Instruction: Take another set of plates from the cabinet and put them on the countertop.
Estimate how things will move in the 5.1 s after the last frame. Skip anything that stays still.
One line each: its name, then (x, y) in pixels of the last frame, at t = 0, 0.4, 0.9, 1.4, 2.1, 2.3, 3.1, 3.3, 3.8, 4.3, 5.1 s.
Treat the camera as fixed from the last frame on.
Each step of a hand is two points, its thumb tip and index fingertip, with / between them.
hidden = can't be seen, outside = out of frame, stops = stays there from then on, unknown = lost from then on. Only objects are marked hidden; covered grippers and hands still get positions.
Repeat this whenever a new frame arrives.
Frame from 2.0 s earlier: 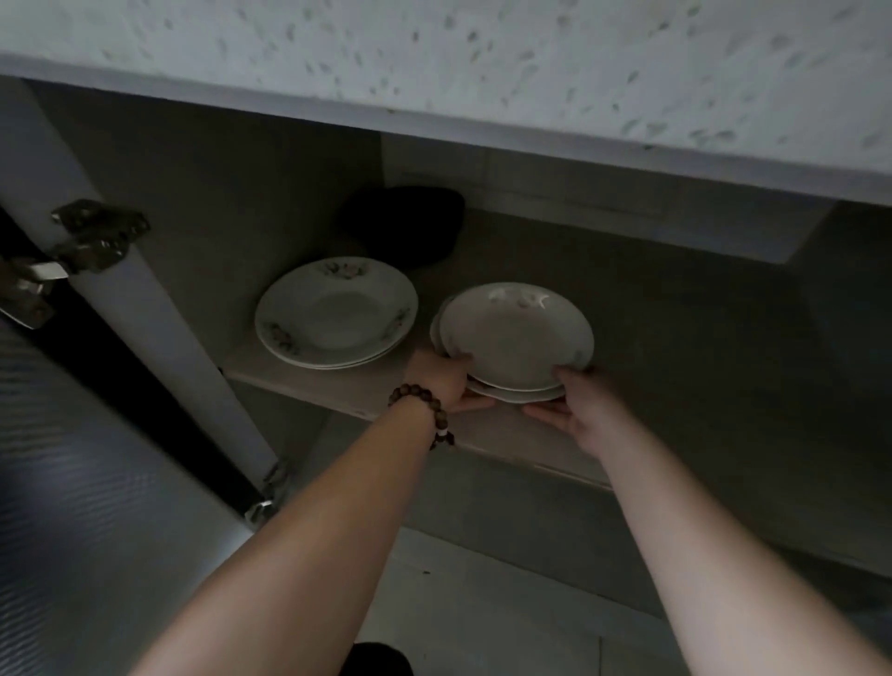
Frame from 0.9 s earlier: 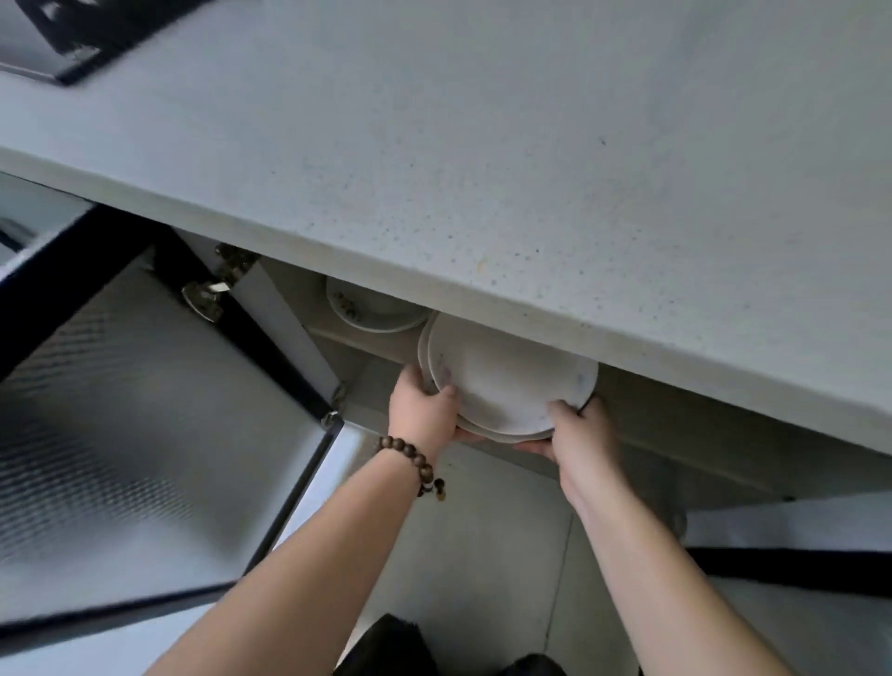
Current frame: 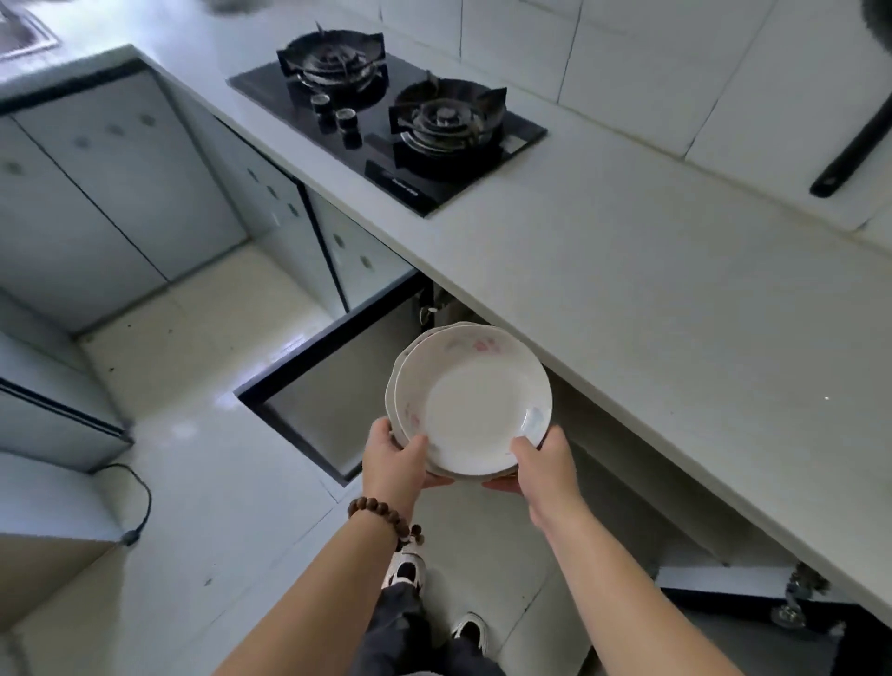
stack of white plates with pink flowers: (470, 400) (319, 396) (80, 423) outside (9, 183) (10, 147) (70, 49) (112, 40) outside outside (272, 7)
left hand: (422, 436)/(419, 426) (274, 457)/(265, 446) (44, 497)/(24, 486) outside outside outside (25, 55)/(24, 50) (72, 43)/(69, 34) (166, 1)/outside outside (248, 8)/outside
right hand: (515, 442)/(518, 425) (376, 415)/(373, 399) (157, 422)/(154, 407) (20, 357)/(16, 344) (54, 198)/(57, 193) (50, 162)/(49, 154) (90, 66)/(102, 64) (126, 56)/(137, 54) (204, 15)/(213, 16) (242, 5)/(251, 7) (268, 18)/(275, 21)

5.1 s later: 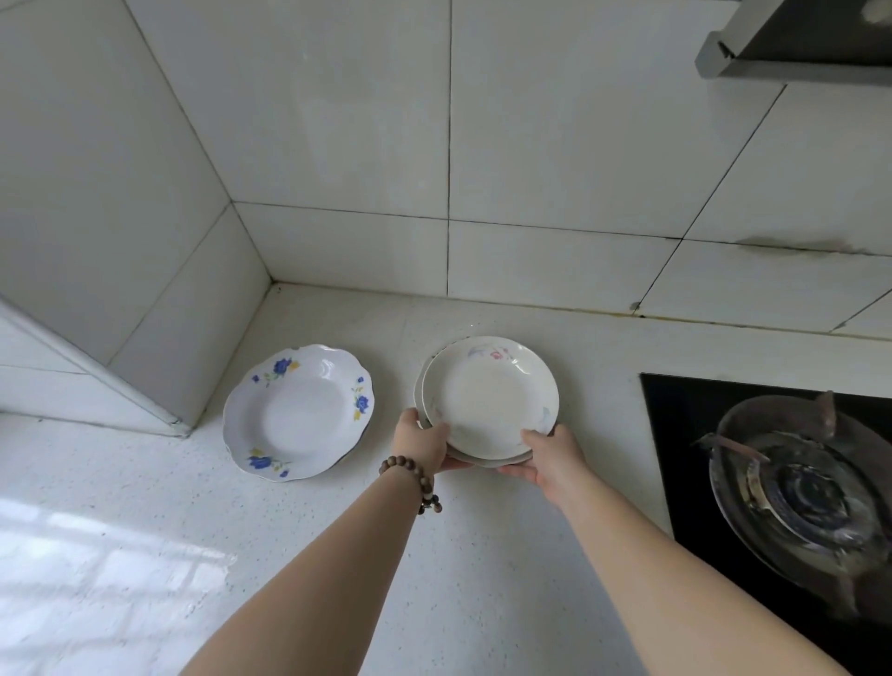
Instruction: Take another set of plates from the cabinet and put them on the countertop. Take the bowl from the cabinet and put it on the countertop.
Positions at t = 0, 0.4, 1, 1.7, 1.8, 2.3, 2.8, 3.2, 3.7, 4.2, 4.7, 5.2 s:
left hand: (446, 431)/(437, 413) (450, 426)/(433, 412) (434, 415)/(436, 417) outside outside outside unknown
right hand: (517, 434)/(517, 425) (518, 443)/(517, 428) (623, 434)/(586, 443) outside outside unknown

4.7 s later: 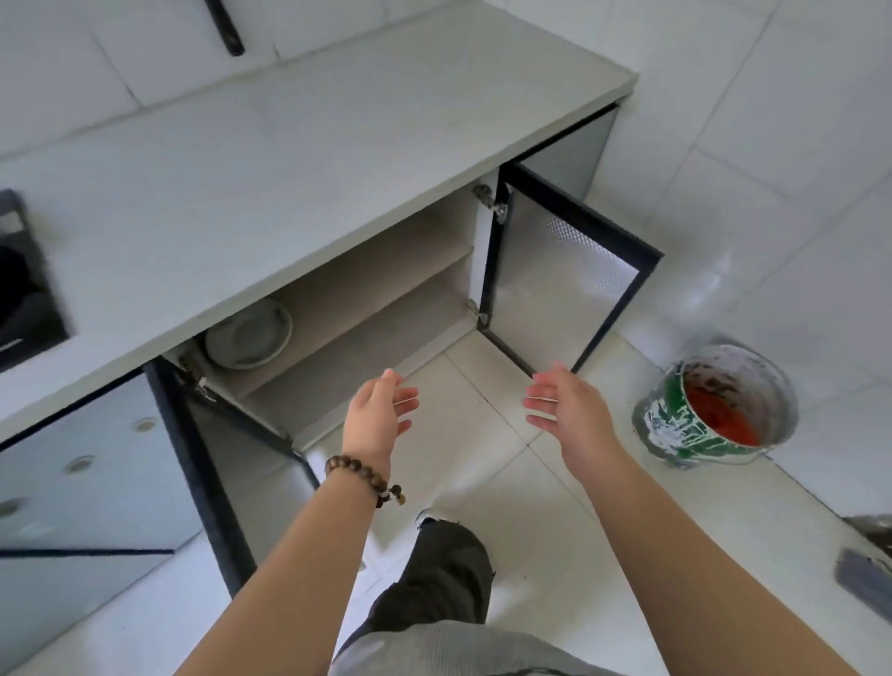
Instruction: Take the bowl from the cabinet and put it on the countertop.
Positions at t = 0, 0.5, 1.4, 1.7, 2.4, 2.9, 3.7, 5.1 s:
wide white floral bowl: (247, 333) (247, 333) (247, 333) (247, 333) (247, 333) (254, 333) (261, 335) (192, 372)
left hand: (386, 372)/(405, 379) (300, 310)/(318, 312) (258, 336)/(273, 329) (252, 366)/(264, 360) (266, 377)/(269, 375) (248, 363)/(246, 358) (256, 363)/(251, 358) (231, 430)/(216, 436)
right hand: (552, 364)/(530, 381) (429, 256)/(420, 275) (324, 264)/(326, 277) (316, 300)/(316, 312) (308, 320)/(302, 320) (272, 323)/(273, 326) (284, 328)/(277, 327) (242, 343)/(224, 343)

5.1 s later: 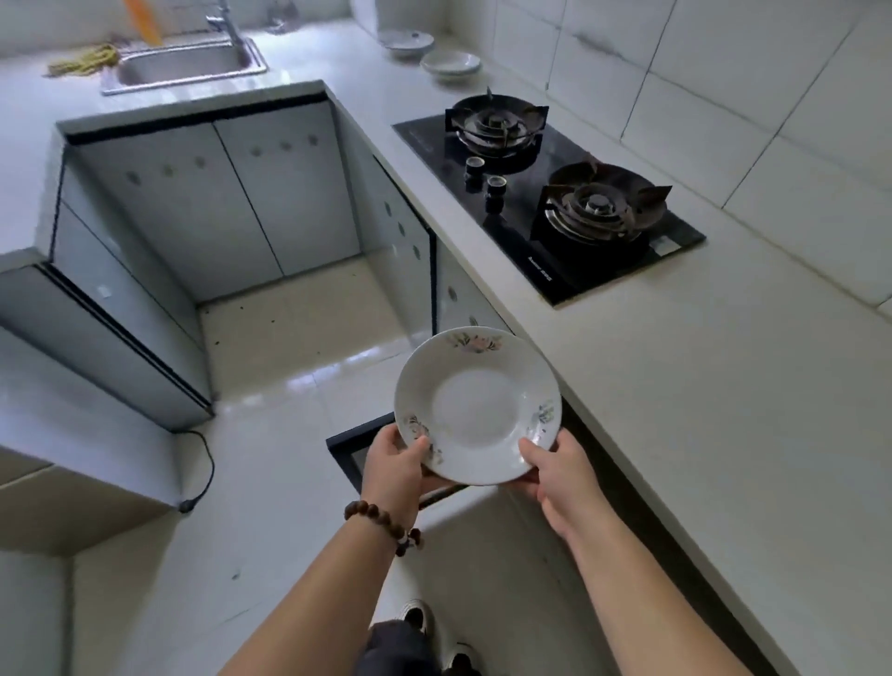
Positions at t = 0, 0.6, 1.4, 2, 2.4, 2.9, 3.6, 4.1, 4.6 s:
wide white floral bowl: (478, 406) (252, 390) (158, 274) (224, 160) (238, 123) (263, 79) (332, 57) (352, 54) (352, 62)
left hand: (426, 439)/(425, 426) (216, 443)/(213, 429) (123, 312)/(129, 305) (193, 184)/(200, 184) (209, 142)/(212, 137) (236, 87)/(240, 87) (307, 54)/(311, 52) (330, 39)/(334, 39) (338, 40)/(342, 44)
right hand: (518, 442)/(521, 425) (319, 406)/(321, 393) (212, 303)/(219, 293) (257, 185)/(263, 181) (265, 145)/(270, 143) (278, 98)/(282, 96) (339, 54)/(351, 67) (372, 52)/(372, 53) (362, 63)/(365, 63)

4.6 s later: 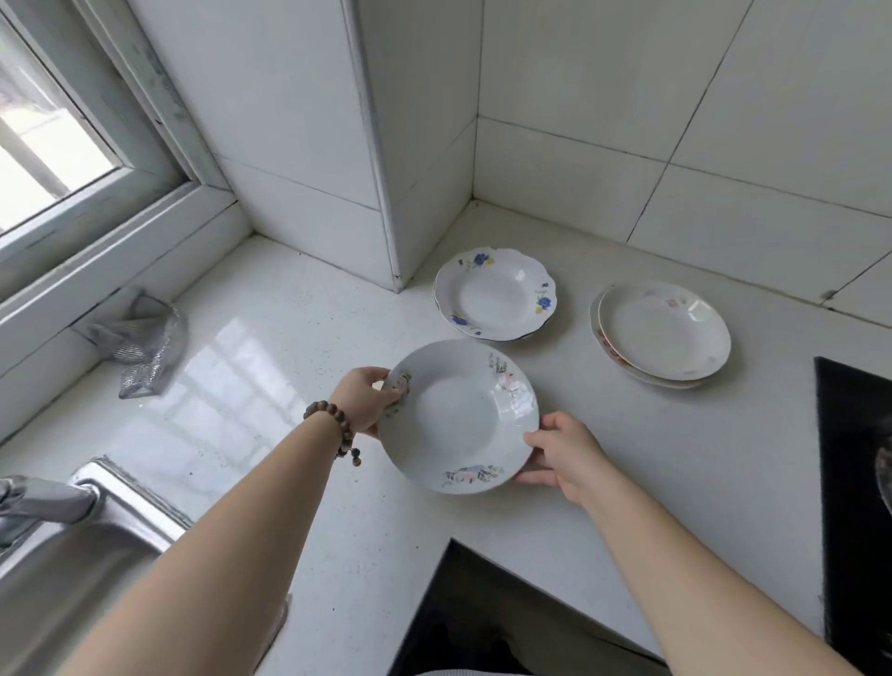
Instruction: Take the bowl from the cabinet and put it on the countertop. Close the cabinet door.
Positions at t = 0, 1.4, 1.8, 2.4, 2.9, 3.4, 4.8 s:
wide white floral bowl: (457, 415) (442, 406) (442, 406) (442, 406) hidden hidden hidden
left hand: (404, 389)/(403, 381) (407, 347)/(400, 339) (573, 397)/(582, 398) outside outside unknown
right hand: (525, 438)/(525, 429) (556, 416)/(553, 412) (696, 464)/(685, 461) outside unknown

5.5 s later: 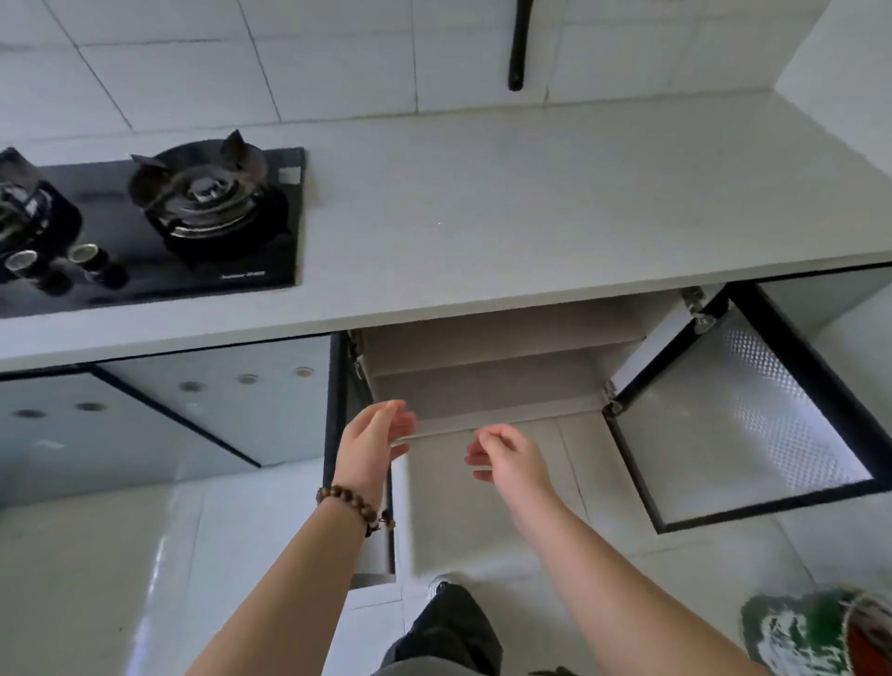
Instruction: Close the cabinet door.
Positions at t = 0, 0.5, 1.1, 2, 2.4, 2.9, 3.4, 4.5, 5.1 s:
gray cabinet door with black frame: (341, 439) (341, 439) (358, 460) (436, 401) (435, 374) stops
gray cabinet door with black frame: (746, 418) (746, 418) (746, 418) (746, 418) (746, 418) (746, 418) (746, 418) (746, 418) (720, 403)
left hand: (396, 409)/(408, 408) (294, 472)/(308, 469) (298, 513)/(331, 521) (505, 403)/(507, 392) (515, 343)/(518, 338) (517, 309)/(521, 297) (512, 309)/(526, 310) (854, 375)/(861, 380) (838, 429)/(849, 435)
right hand: (483, 437)/(473, 440) (362, 453)/(357, 462) (363, 495)/(344, 487) (568, 415)/(568, 419) (561, 337)/(551, 335) (552, 307)/(542, 302) (556, 312)/(544, 307) outside/(888, 388) outside/(867, 437)

